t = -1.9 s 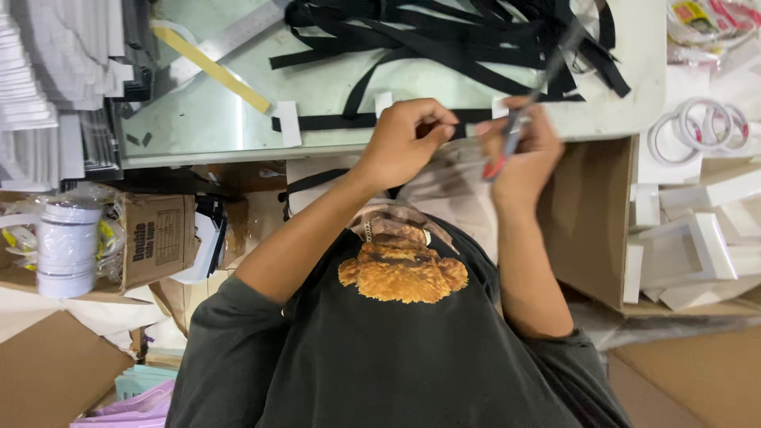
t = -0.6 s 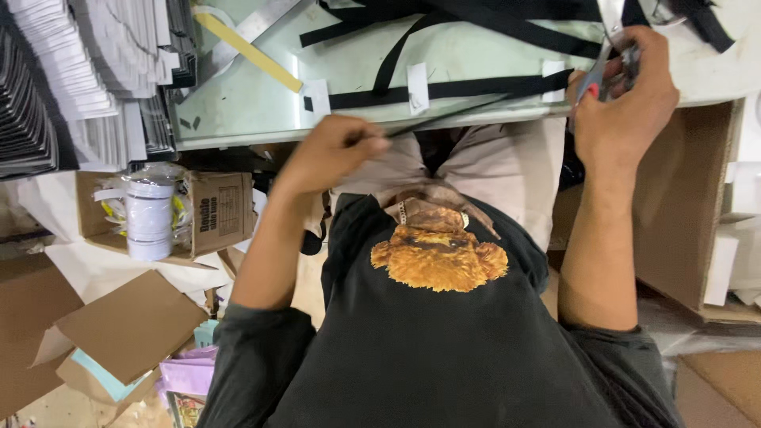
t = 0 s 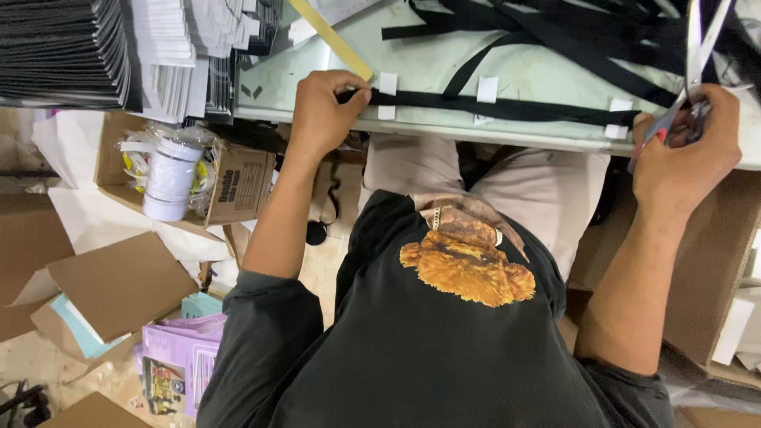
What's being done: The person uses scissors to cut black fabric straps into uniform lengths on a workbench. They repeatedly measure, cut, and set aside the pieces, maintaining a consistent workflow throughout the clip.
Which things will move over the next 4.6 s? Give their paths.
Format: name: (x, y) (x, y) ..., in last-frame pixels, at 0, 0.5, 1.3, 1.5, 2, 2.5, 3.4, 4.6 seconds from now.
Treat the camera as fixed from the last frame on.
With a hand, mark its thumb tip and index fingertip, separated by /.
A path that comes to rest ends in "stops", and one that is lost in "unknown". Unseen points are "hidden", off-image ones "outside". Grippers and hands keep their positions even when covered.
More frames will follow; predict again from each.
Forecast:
scissors with grey and red handles: (692, 90) (702, 93) (577, 129) (537, 144) (513, 119) (536, 99) (542, 73) (734, 111)
long black fabric strap: (493, 108) (507, 124) (461, 62) (475, 98) (438, 103) (438, 116) (426, 120) (583, 149)
left hand: (367, 91)/(371, 94) (397, 50)/(399, 64) outside outside outside (540, 3)/(535, 20) (517, 17)/(513, 27) (562, 154)/(566, 153)
right hand: (645, 125)/(685, 98) (640, 123)/(706, 92) (503, 176)/(543, 129) (499, 170)/(523, 135) (481, 145)/(491, 123) (500, 135)/(511, 114) (507, 97)/(515, 95) (635, 133)/(688, 113)

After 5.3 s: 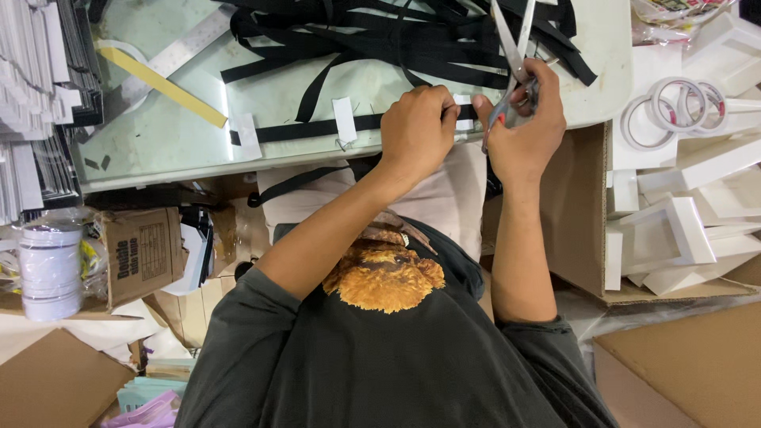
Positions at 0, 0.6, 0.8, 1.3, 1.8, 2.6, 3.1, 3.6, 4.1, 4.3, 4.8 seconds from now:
scissors with grey and red handles: (518, 74) (498, 78) (499, 74) (502, 72) (505, 78) (409, 166) (354, 113) (353, 69) (361, 69) (418, 61) (591, 107)
long black fabric strap: (466, 112) (374, 138) (355, 131) (346, 127) (301, 148) (266, 163) (292, 102) (301, 22) (297, 29) (373, 88) (338, 173)
left hand: (451, 109)/(448, 117) (292, 163)/(289, 173) (242, 156)/(248, 163) (216, 139)/(226, 142) (228, 136)/(224, 138) outside outside/(292, 6) (314, 6)/(328, 16) (319, 15)/(331, 25) (361, 71)/(382, 76) (463, 106)/(467, 105)
right hand: (481, 99)/(518, 67) (470, 101)/(501, 77) (471, 97)/(499, 77) (476, 103)/(501, 80) (476, 107)/(505, 78) (388, 201)/(388, 168) (333, 152)/(340, 124) (327, 107)/(333, 76) (338, 108)/(342, 104) (375, 105)/(390, 67) (538, 90)/(600, 73)

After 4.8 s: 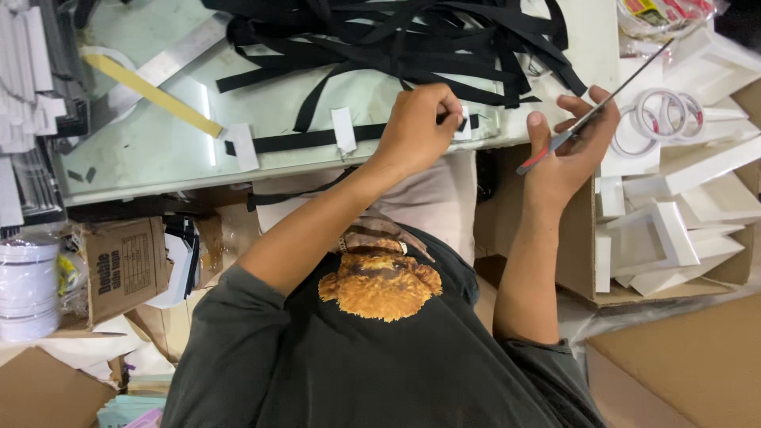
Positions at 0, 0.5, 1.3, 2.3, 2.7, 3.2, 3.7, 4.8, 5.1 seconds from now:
scissors with grey and red handles: (583, 121) (526, 87) (497, 87) (526, 111) (392, 134) (372, 62) outside (487, 16) (575, 101)
long black fabric strap: (333, 183) (349, 179) (379, 132) (357, 131) (393, 27) (349, 1) (256, 133) (391, 131) (382, 191)
left hand: (458, 118)/(462, 116) (468, 111)/(467, 121) (287, 139)/(289, 138) (208, 86)/(214, 98) (365, 20)/(363, 43) outside/(350, 8) outside (393, 136)/(397, 125) (441, 119)/(445, 120)
right hand: (532, 103)/(590, 88) (492, 110)/(540, 81) (486, 126)/(508, 81) (481, 138)/(517, 121) (369, 190)/(365, 158) (344, 113)/(350, 79) outside (460, 44)/(494, 7) (538, 109)/(585, 81)

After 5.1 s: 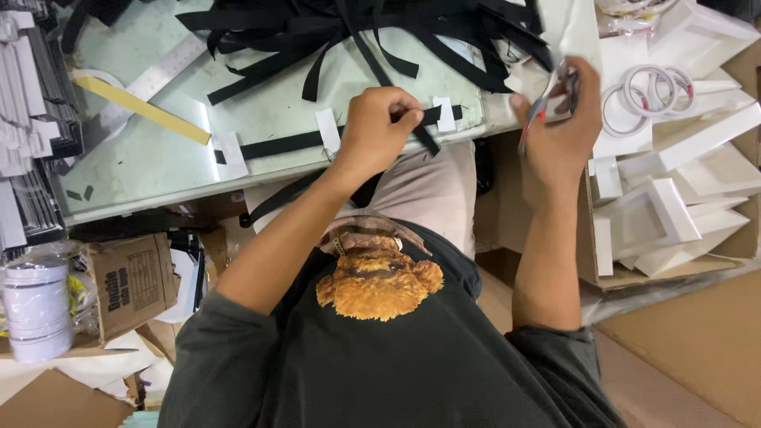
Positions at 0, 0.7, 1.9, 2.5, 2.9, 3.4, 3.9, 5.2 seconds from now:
scissors with grey and red handles: (551, 83) (497, 62) (484, 73) (484, 74) (484, 75) (484, 77) (491, 80) (370, 24)
long black fabric strap: (369, 188) (446, 80) (305, 190) (361, 140) (341, 140) (336, 139) (295, 123) (276, 127)
left hand: (421, 112)/(425, 113) (434, 82)/(438, 87) (439, 111)/(435, 122) (292, 155)/(292, 172) (218, 163)/(223, 170) (202, 163)/(210, 169) (238, 123)/(236, 129) outside
right hand: (515, 94)/(558, 62) (465, 90)/(510, 52) (472, 121)/(493, 74) (456, 109)/(489, 79) (455, 111)/(491, 83) (459, 114)/(490, 85) (464, 113)/(496, 80) (338, 69)/(345, 43)

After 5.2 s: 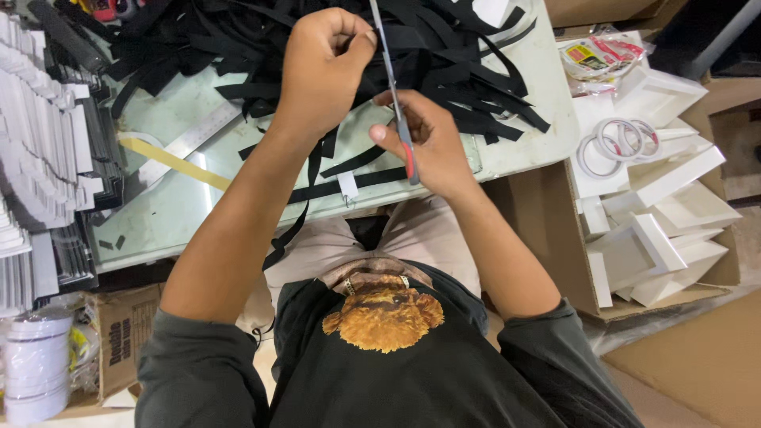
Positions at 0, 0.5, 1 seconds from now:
scissors with grey and red handles: (395, 95) (389, 95) (376, 89)
left hand: (369, 32)/(372, 46) (368, 34)/(374, 47) (349, 31)/(356, 44)
right hand: (370, 131)/(373, 109) (366, 128)/(372, 103) (354, 126)/(364, 119)

